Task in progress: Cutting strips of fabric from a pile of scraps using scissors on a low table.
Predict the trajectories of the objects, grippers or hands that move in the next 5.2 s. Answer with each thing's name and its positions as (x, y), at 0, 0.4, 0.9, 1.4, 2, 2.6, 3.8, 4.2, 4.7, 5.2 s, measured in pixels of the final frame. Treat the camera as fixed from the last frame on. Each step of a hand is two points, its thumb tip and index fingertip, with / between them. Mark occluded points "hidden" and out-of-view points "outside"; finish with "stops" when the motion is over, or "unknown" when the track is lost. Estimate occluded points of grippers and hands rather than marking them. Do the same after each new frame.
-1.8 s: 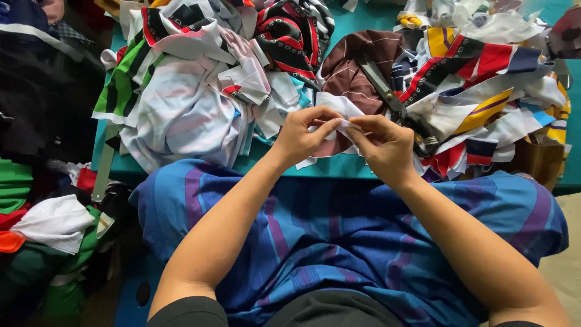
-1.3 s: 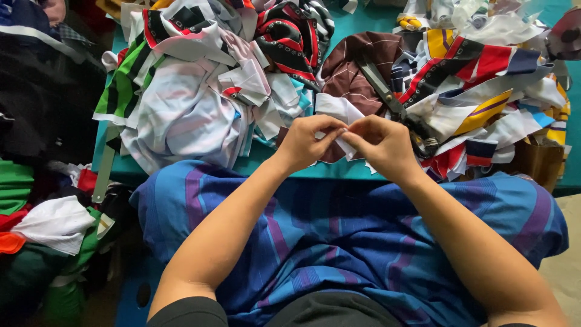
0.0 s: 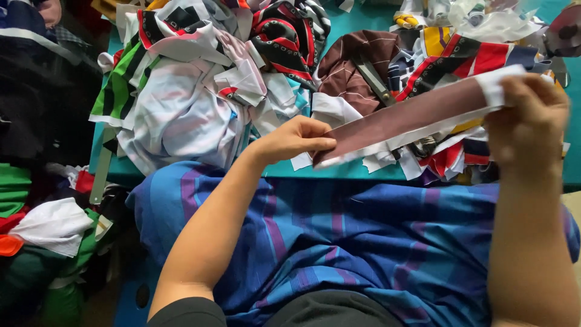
maroon fabric strip with white edging: (409, 118) (400, 132) (359, 134) (388, 90) (392, 93) (379, 85) (325, 118) (332, 116) (331, 117) (335, 120)
left hand: (335, 144)/(330, 154) (287, 155)/(292, 163) (308, 150)/(295, 159) (238, 101)/(239, 107) (258, 82)/(250, 96) (258, 86)/(256, 81) (234, 109)/(229, 113) (244, 95)/(240, 100) (246, 97)/(244, 100) (239, 117)/(241, 103)
right hand: (504, 84)/(509, 82) (536, 105)/(534, 102) (430, 115)/(433, 110) (542, 84)/(549, 83) (542, 86)/(538, 87) (526, 81)/(523, 84) (422, 103)/(420, 105) (428, 108)/(428, 107) (421, 109)/(422, 106) (433, 116)/(433, 105)

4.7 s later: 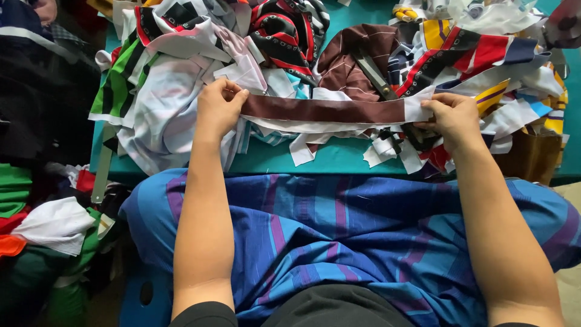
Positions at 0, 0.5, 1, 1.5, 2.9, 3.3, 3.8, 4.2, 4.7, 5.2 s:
maroon fabric strip with white edging: (330, 112) (334, 114) (337, 117) (340, 119) (340, 130) (341, 129) (337, 129) (341, 126) (326, 108) (342, 132)
left hand: (245, 93)/(242, 96) (238, 112)/(239, 99) (261, 88)/(254, 79) (311, 127)/(310, 131) (317, 136)/(316, 141) (265, 122)/(249, 105) (257, 120)/(244, 118) (251, 115)/(251, 116) (233, 77)/(229, 79) (331, 111)/(323, 109)
right hand: (420, 102)/(421, 99) (432, 109)/(432, 98) (428, 102)/(428, 98) (434, 98)/(434, 91) (428, 106)/(437, 99) (430, 101)/(433, 100) (435, 96)/(436, 96) (435, 96)/(435, 96) (426, 89)/(429, 91) (376, 117)/(378, 117)

